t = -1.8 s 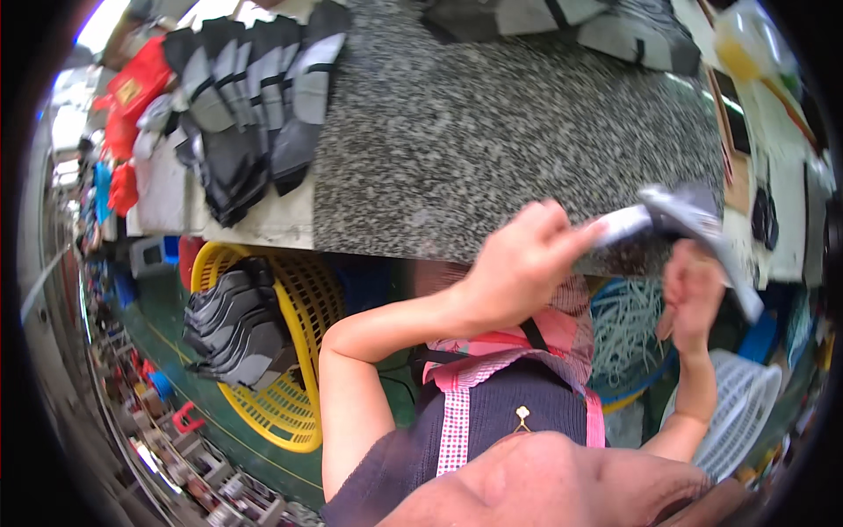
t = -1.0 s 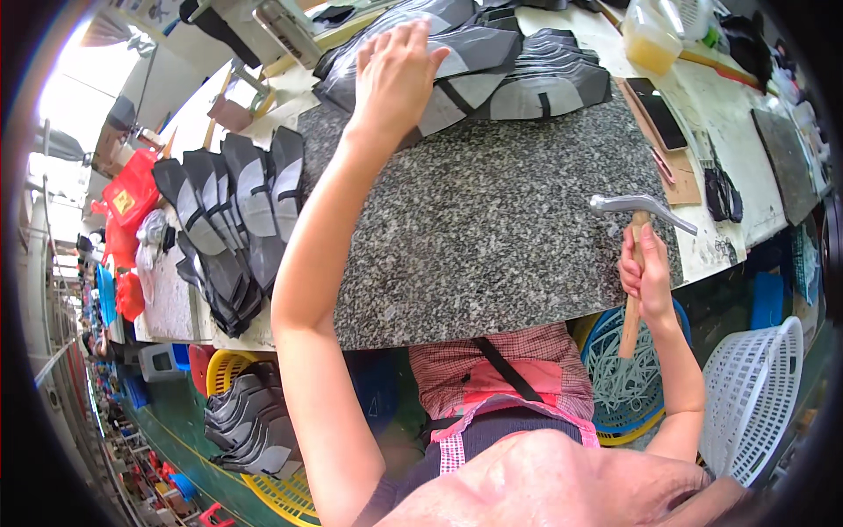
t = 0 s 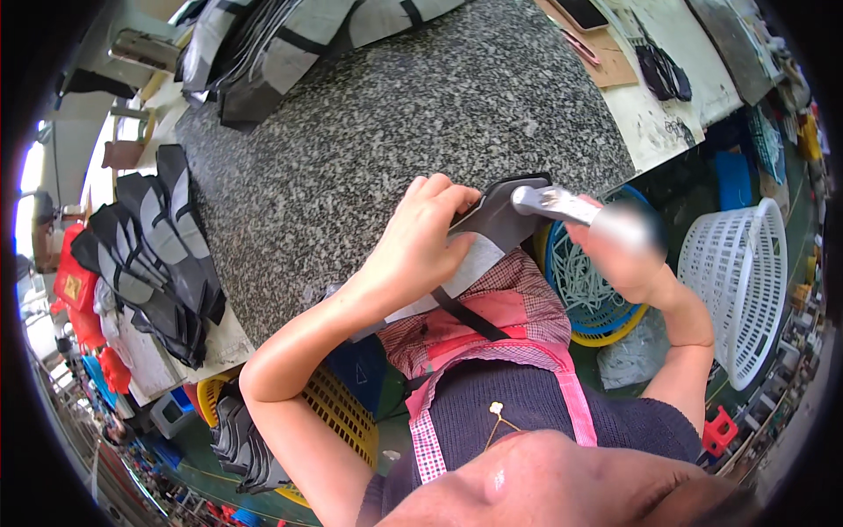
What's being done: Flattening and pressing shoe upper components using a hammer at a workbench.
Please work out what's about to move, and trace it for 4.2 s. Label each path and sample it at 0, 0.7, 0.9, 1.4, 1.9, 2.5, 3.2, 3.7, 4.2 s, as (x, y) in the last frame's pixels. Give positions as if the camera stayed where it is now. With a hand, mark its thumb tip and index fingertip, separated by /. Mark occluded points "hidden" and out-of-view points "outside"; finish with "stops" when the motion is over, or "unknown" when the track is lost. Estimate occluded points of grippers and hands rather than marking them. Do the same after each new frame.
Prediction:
metal hammer with wooden handle: (580, 213) (579, 183) (569, 173) (556, 202) (555, 199) (536, 221) (528, 262) (552, 186) (548, 192)
black and grey shoe upper piece: (454, 267) (458, 272) (456, 275) (463, 276) (469, 277) (454, 286) (467, 285) (482, 241) (490, 237)
left hand: (469, 238)/(479, 199) (479, 214)/(489, 192) (475, 217)/(488, 193) (470, 224)/(484, 206) (469, 232)/(475, 218) (450, 252)/(452, 245) (441, 277)/(448, 259) (468, 215)/(464, 201) (457, 235)/(471, 214)
right hand: (575, 231)/(565, 219) (564, 206)/(550, 181) (569, 202)/(556, 179) (559, 218)/(555, 202) (556, 219)/(541, 198) (541, 243)/(533, 224) (528, 266)/(522, 245) (543, 207)/(534, 180) (556, 219)/(535, 193)

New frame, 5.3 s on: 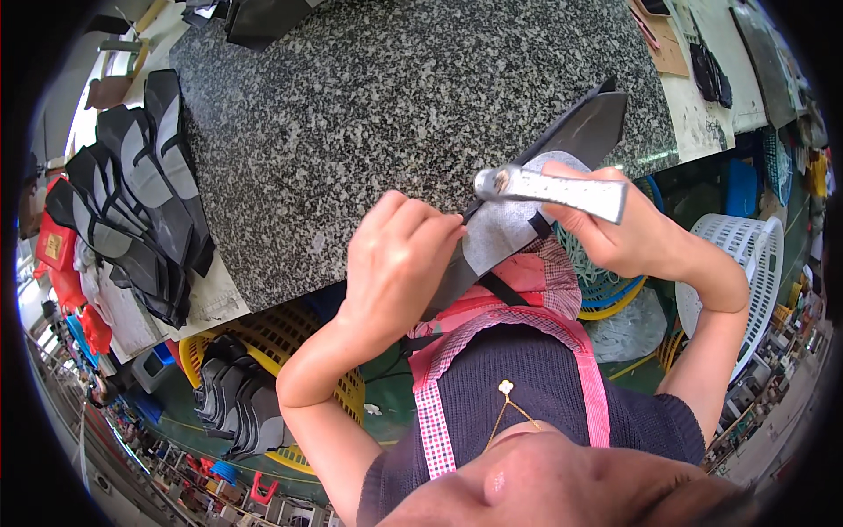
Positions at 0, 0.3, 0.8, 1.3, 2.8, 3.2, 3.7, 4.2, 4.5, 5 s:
metal hammer with wooden handle: (551, 191) (534, 242) (601, 171) (580, 210) (532, 214) (539, 204) (719, 82) (615, 75) stops
black and grey shoe upper piece: (516, 217) (528, 201) (571, 169) (562, 168) (540, 175) (543, 158) (165, 89) outside stops
black and grey shoe upper piece: hidden hidden hidden hidden hidden hidden hidden outside outside (423, 55)
left hand: (453, 237)/(458, 219) (458, 248)/(467, 219) (490, 209)/(496, 187) (482, 220)/(483, 198) (489, 259)/(493, 233) (507, 251)/(513, 221) (193, 207)/(156, 176) (288, 8)/outside outside (439, 44)/(440, 19)
right hand: (559, 226)/(546, 201) (561, 240)/(544, 213) (594, 208)/(594, 181) (573, 230)/(570, 201) (536, 234)/(526, 209) (535, 230)/(529, 198) (730, 96)/(694, 103) (628, 69)/(607, 99) unknown

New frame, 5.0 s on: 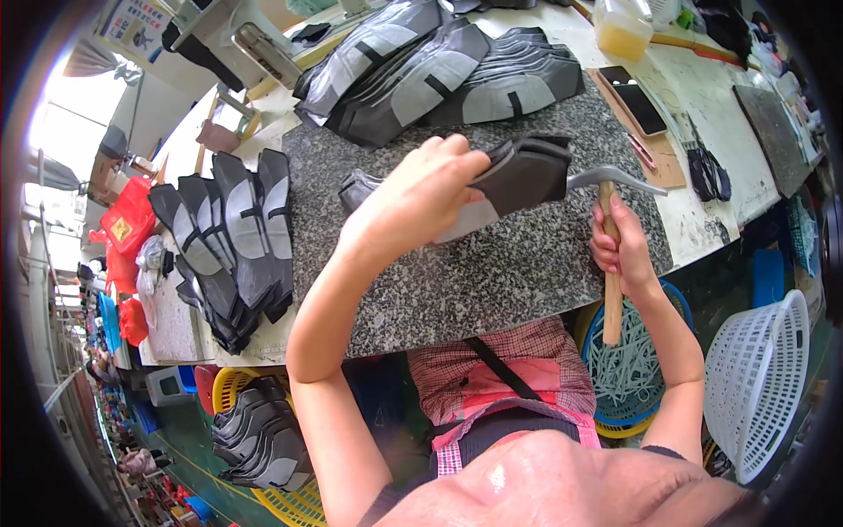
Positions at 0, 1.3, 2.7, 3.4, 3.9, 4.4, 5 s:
metal hammer with wooden handle: (609, 195) (605, 224) (608, 271) (593, 286) (571, 314) (624, 248) (636, 244)
black and grey shoe upper piece: (464, 198) (477, 335) (493, 336) (501, 343) (483, 349) (516, 324) (533, 307)
black and grey shoe upper piece: (474, 191) (457, 182) stops
left hand: (475, 190)/(476, 171) (520, 300)/(525, 281) (525, 297)/(528, 283) (516, 305)/(522, 295) (502, 319)/(505, 310) (518, 296)/(531, 285) (525, 293)/(534, 275)
right hand: (616, 188)/(600, 217) (589, 248)/(590, 238) (600, 287)/(601, 283) (587, 303)/(581, 288) (577, 326)/(573, 308) (608, 283)/(599, 266) (619, 269)/(612, 246)

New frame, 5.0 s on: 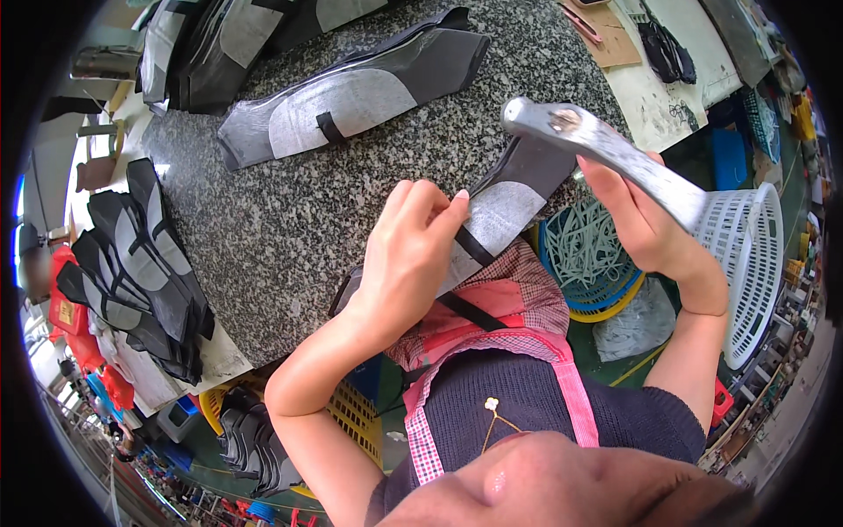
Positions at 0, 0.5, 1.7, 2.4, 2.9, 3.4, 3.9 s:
metal hammer with wooden handle: (603, 149) (554, 189) (515, 250) (495, 246) (529, 235) (522, 238) (520, 237)
black and grey shoe upper piece: (474, 240) (477, 247) (441, 281) (423, 291) (480, 226) (501, 220) (509, 218)
left hand: (461, 223)/(468, 199) (458, 231)/(470, 198) (421, 276)/(426, 255) (401, 300)/(405, 278) (458, 254)/(452, 236) (446, 247)/(439, 233) (440, 252)/(439, 240)
right hand: (583, 183)/(569, 152) (555, 205)/(554, 185) (517, 275)/(493, 243) (494, 278)/(471, 248) (539, 260)/(535, 227) (534, 250)/(533, 230) (535, 249)/(529, 228)

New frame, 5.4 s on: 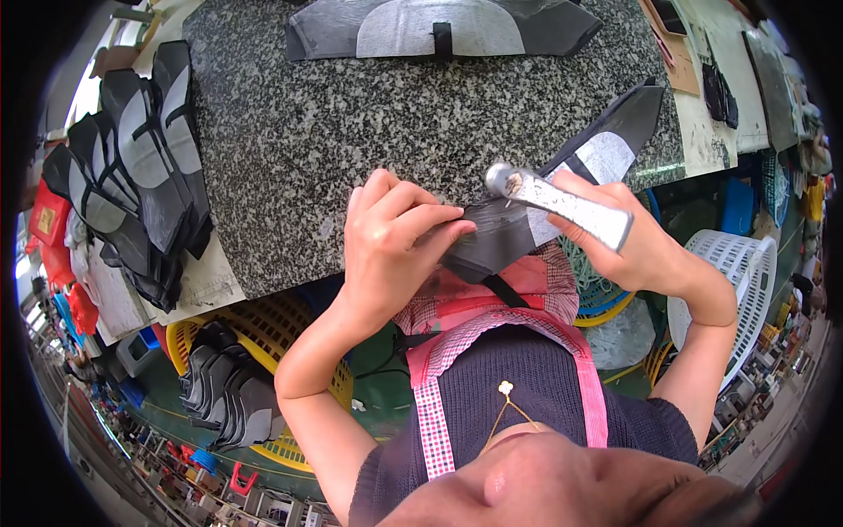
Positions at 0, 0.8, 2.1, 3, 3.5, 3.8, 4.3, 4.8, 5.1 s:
metal hammer with wooden handle: (558, 204) (538, 234) (641, 96) (651, 174) (650, 167) (643, 161) (641, 178) (635, 178) (618, 170)
black and grey shoe upper piece: (569, 178) (570, 178) outside stops
black and grey shoe upper piece: (441, 26) (441, 26) (442, 18) (498, 221) (483, 227) (485, 230) (493, 235) stops
left hand: (463, 226)/(451, 213) (477, 257)/(485, 226) (476, 11)/outside (532, 171)/(539, 147) (541, 164)/(553, 148) (532, 171)/(552, 152) (534, 181)/(539, 167) (523, 195)/(540, 171) (521, 191)/(528, 181)
right hand: (561, 237)/(554, 211) (545, 243)/(543, 219) (654, 98)/(628, 123) (648, 191)/(621, 175) (645, 185)/(628, 169) (641, 182)/(630, 171) (626, 195)/(623, 186) (624, 191)/(616, 169) (617, 191)/(614, 173)

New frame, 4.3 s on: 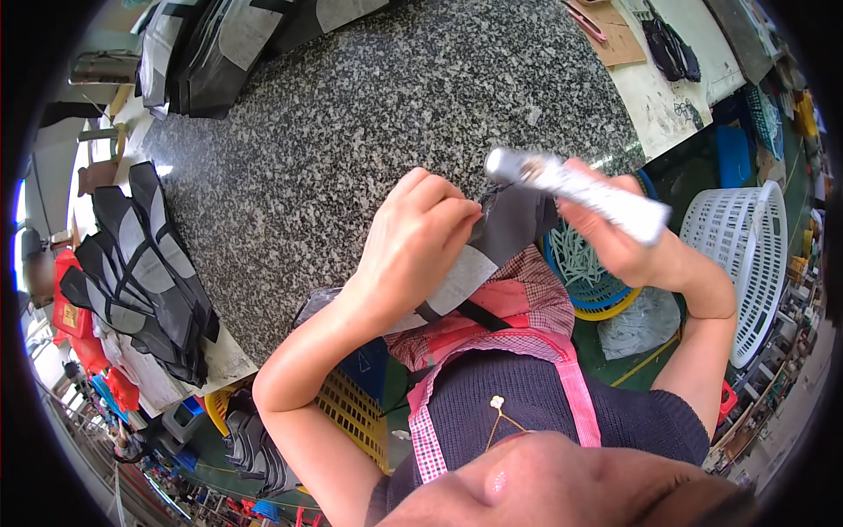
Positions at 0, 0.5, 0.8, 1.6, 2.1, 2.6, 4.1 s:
metal hammer with wooden handle: (577, 191) (567, 195) (546, 192) (527, 226) (591, 152) (588, 137) (512, 248)
black and grey shoe upper piece: (445, 283) (454, 284) (450, 284) (439, 295) (464, 250) (484, 226) (481, 242)
left hand: (470, 223)/(471, 209) (463, 240)/(472, 213) (460, 237)/(463, 226) (431, 273)/(435, 261) (458, 212)/(462, 205) (459, 220)/(461, 202) (431, 272)/(430, 252)
right hand: (562, 215)/(560, 204) (556, 214)/(544, 191) (549, 217)/(544, 196) (532, 245)/(529, 220) (565, 190)/(563, 170) (572, 165)/(562, 136) (519, 265)/(500, 243)

